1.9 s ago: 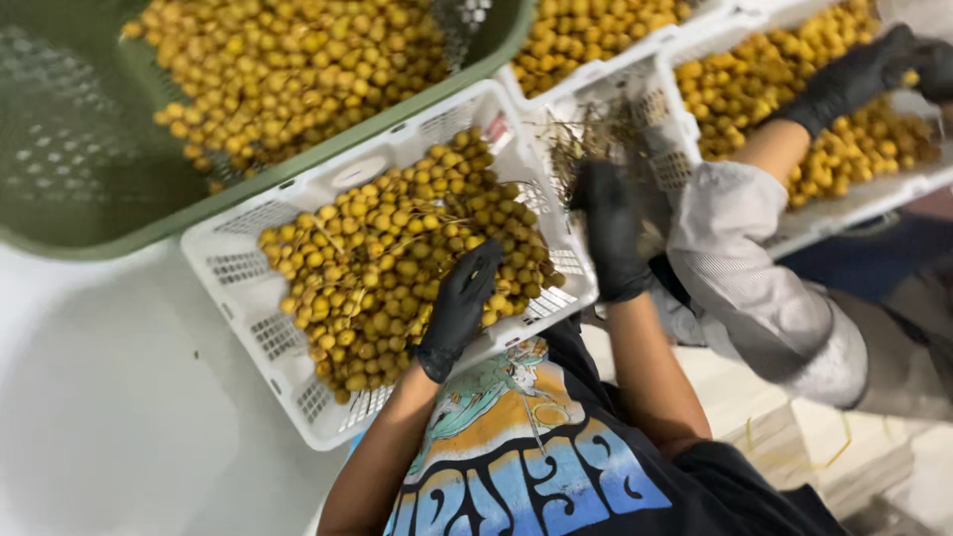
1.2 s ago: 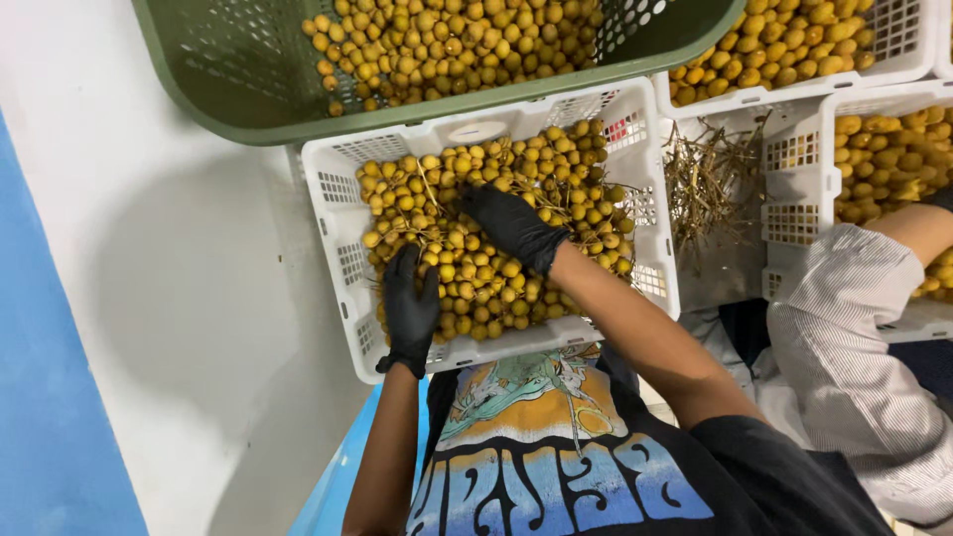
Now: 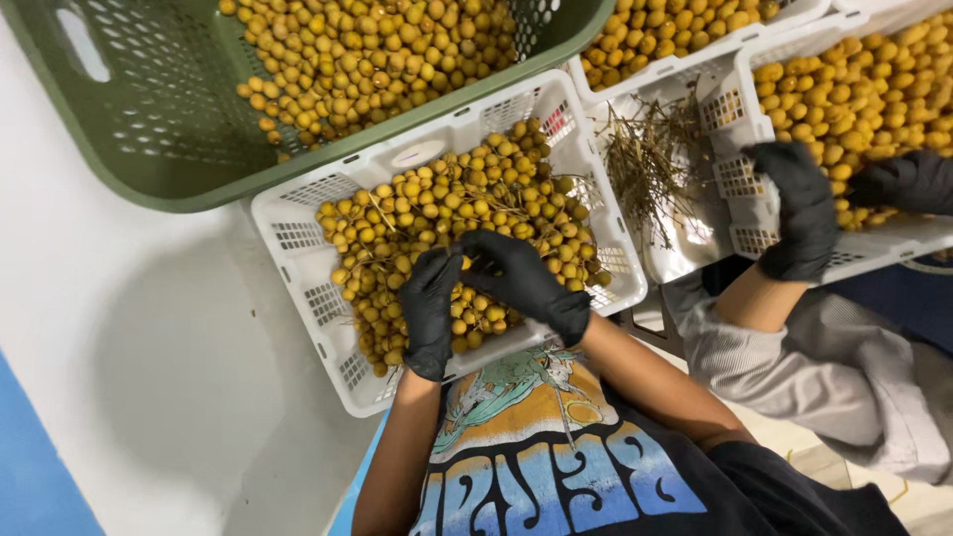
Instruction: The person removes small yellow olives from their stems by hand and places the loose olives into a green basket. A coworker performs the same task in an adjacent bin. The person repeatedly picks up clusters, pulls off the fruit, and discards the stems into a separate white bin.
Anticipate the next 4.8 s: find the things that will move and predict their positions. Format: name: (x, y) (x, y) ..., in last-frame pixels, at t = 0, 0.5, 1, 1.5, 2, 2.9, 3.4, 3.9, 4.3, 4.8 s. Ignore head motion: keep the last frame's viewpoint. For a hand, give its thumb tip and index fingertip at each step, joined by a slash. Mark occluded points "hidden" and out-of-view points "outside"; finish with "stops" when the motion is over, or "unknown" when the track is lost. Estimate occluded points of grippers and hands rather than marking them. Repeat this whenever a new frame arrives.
small handful of yellow olives: hidden hidden hidden hidden (522, 156) (402, 34) hidden hidden hidden hidden
left hand: (458, 263)/(455, 251) (418, 278)/(423, 267) (517, 245)/(516, 235) (541, 149)/(549, 135) (549, 168)/(541, 140) (395, 55)/(365, 7) (517, 262)/(512, 226) (482, 259)/(481, 256) (447, 248)/(458, 241) (464, 227)/(467, 220)
right hand: (467, 272)/(466, 244) (468, 227)/(457, 198) (526, 224)/(520, 195) (619, 211)/(630, 173) (614, 204)/(620, 170) (597, 189)/(593, 167) (518, 267)/(500, 231) (513, 274)/(491, 245) (519, 262)/(513, 240) (527, 204)/(516, 202)

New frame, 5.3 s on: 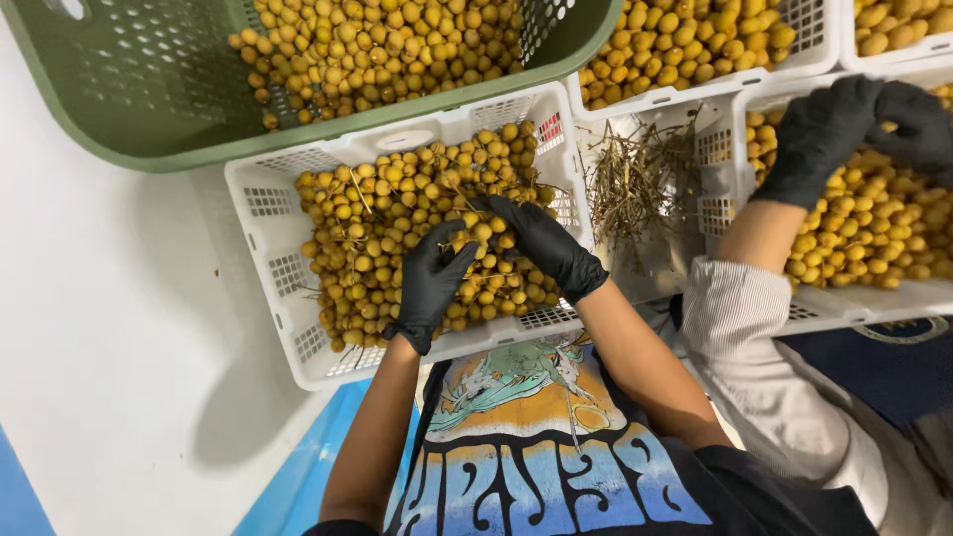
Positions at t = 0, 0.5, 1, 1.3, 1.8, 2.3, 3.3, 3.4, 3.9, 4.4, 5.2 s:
olive cluster on thin branching stems: (479, 231) (484, 246) (468, 223) (450, 235) (446, 234) (421, 239) (406, 229) (414, 229) (412, 229) (445, 238) (435, 243)
left hand: (477, 244)/(465, 220) (487, 246)/(484, 229) (470, 227)/(472, 218) (434, 220)/(441, 208) (423, 226)/(439, 224) (401, 229)/(416, 223) (384, 219)/(405, 214) (398, 220)/(418, 216) (397, 221)/(411, 216) (464, 248)/(471, 240) (407, 235)/(417, 210)
right hand: (497, 209)/(482, 205) (480, 208)/(461, 214) (498, 215)/(483, 193) (506, 252)/(490, 222) (495, 230)/(494, 203) (532, 208)/(513, 194) (445, 251)/(428, 211) (451, 243)/(437, 213) (503, 260)/(493, 244) (438, 227)/(432, 213) (470, 275)/(456, 241)

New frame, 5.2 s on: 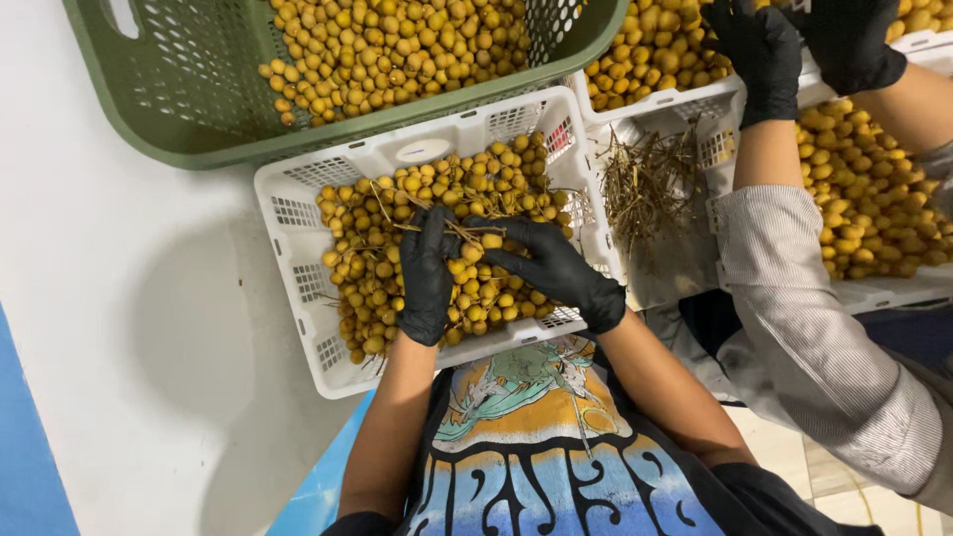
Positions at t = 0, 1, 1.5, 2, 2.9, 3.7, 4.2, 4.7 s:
olive cluster on thin branching stems: (459, 235) (438, 226) (399, 241) (399, 250) (409, 262) (378, 241) (419, 260) (414, 245)
left hand: (430, 231)/(438, 210) (411, 225)/(423, 220) (360, 234)/(376, 225) (368, 238)/(382, 233) (370, 253)/(383, 243) (355, 237)/(366, 220) (386, 250)/(407, 245) (389, 229)/(411, 222)
right hand: (496, 260)/(481, 228) (463, 243)/(458, 220) (484, 101)/(496, 42) (451, 219)/(431, 185) (491, 215)/(471, 190) (405, 245)/(382, 214) (441, 279)/(436, 256) (444, 265)/(440, 238)

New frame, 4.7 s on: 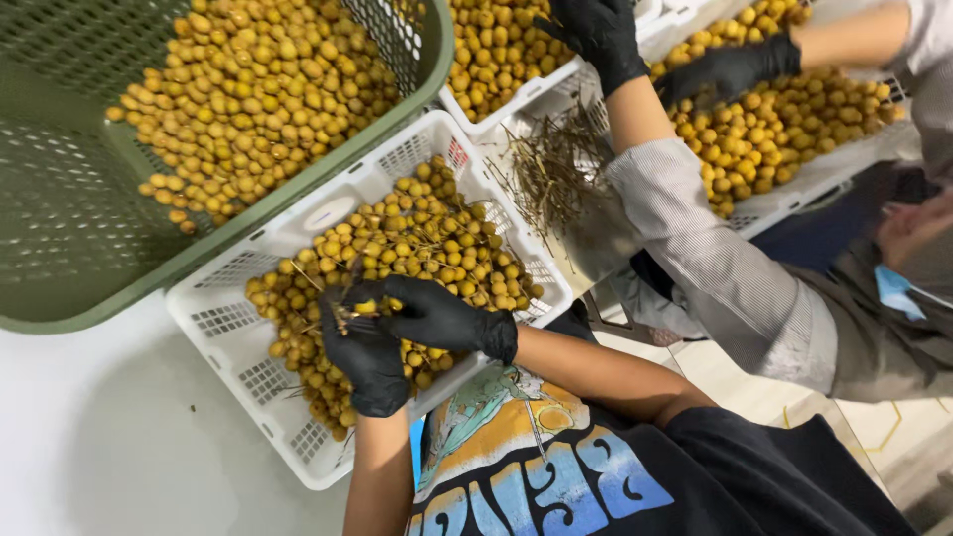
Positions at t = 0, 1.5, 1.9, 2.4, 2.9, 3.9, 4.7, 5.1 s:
left hand: (321, 302)/(341, 288) (544, 199)/(538, 173) (527, 226)/(504, 186) (381, 320)/(370, 317) (403, 304)/(402, 303) (411, 319)/(413, 315) (463, 297)/(457, 286) (424, 313)/(415, 296)
right hand: (385, 319)/(372, 294) (548, 212)/(542, 184) (553, 172)/(556, 143) (390, 295)/(363, 295) (411, 274)/(404, 257) (399, 294)/(407, 274) (495, 222)/(482, 203) (407, 184)/(414, 153)

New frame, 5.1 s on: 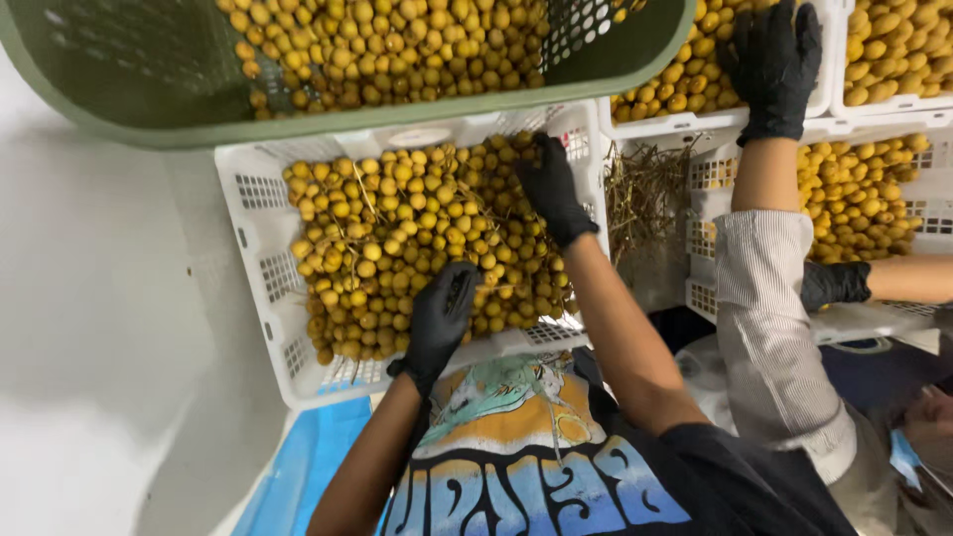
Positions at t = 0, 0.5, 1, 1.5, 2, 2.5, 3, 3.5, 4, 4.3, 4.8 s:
handful of loose yellow olives: hidden hidden hidden hidden (514, 220) (500, 245) hidden hidden hidden hidden hidden
left hand: (471, 290)/(471, 270) (464, 274)/(465, 262) (464, 266)/(466, 256) (467, 274)/(470, 262) (466, 232)/(469, 203) (447, 237)/(466, 198) (283, 53)/(258, 4) (524, 178)/(518, 150) (515, 194)/(504, 161) (483, 206)/(469, 183) (453, 237)/(443, 220)
right hand: (509, 155)/(528, 127) (477, 155)/(512, 118) (476, 167)/(494, 129) (468, 185)/(474, 151) (532, 175)/(497, 185) (539, 209)/(494, 208) (556, 21)/outside (513, 114)/(534, 93) (501, 150)/(517, 112) (490, 154)/(496, 124) (471, 170)/(484, 133)

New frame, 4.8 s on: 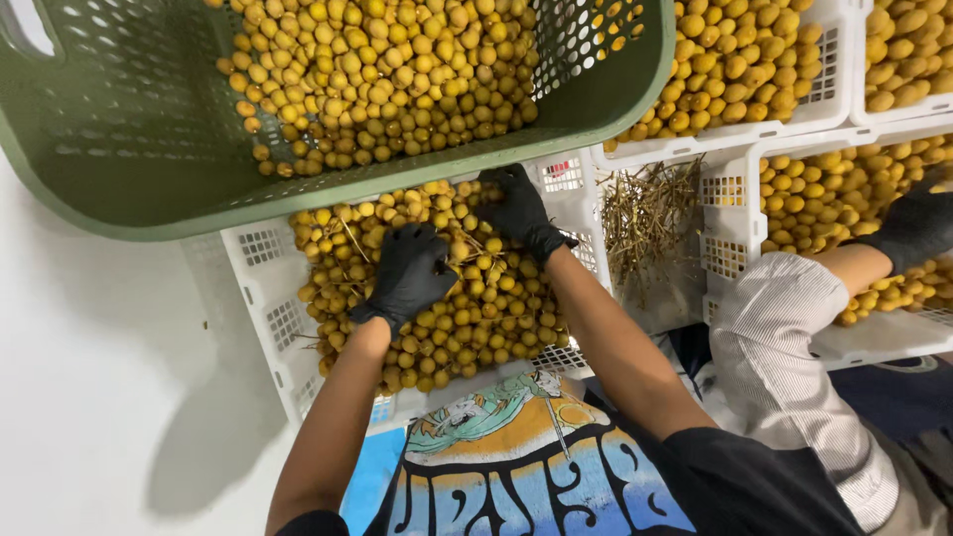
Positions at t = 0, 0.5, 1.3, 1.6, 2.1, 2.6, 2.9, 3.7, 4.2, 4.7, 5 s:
olive cluster on a long pale stem: hidden hidden (489, 243) (482, 259) (430, 293) (417, 294) (363, 307) (374, 287) (391, 288) stops
left hand: (451, 276)/(441, 259) (414, 333)/(400, 328) (456, 291)/(439, 249) (480, 307)/(455, 252) (395, 304)/(408, 278) (360, 314)/(375, 282) (316, 310)/(338, 292) (396, 298)/(392, 275) (421, 295)/(417, 284) (385, 287)/(393, 275) (395, 292)/(403, 279)
right hand: (465, 208)/(476, 169) (455, 183)/(440, 185) (491, 212)/(467, 217) (527, 225)/(491, 243) (507, 265)/(457, 252) (486, 244)/(439, 251) (498, 223)/(460, 231) (409, 298)/(392, 269) (432, 283)/(398, 257) (442, 324)/(420, 295) (441, 287)/(444, 270)

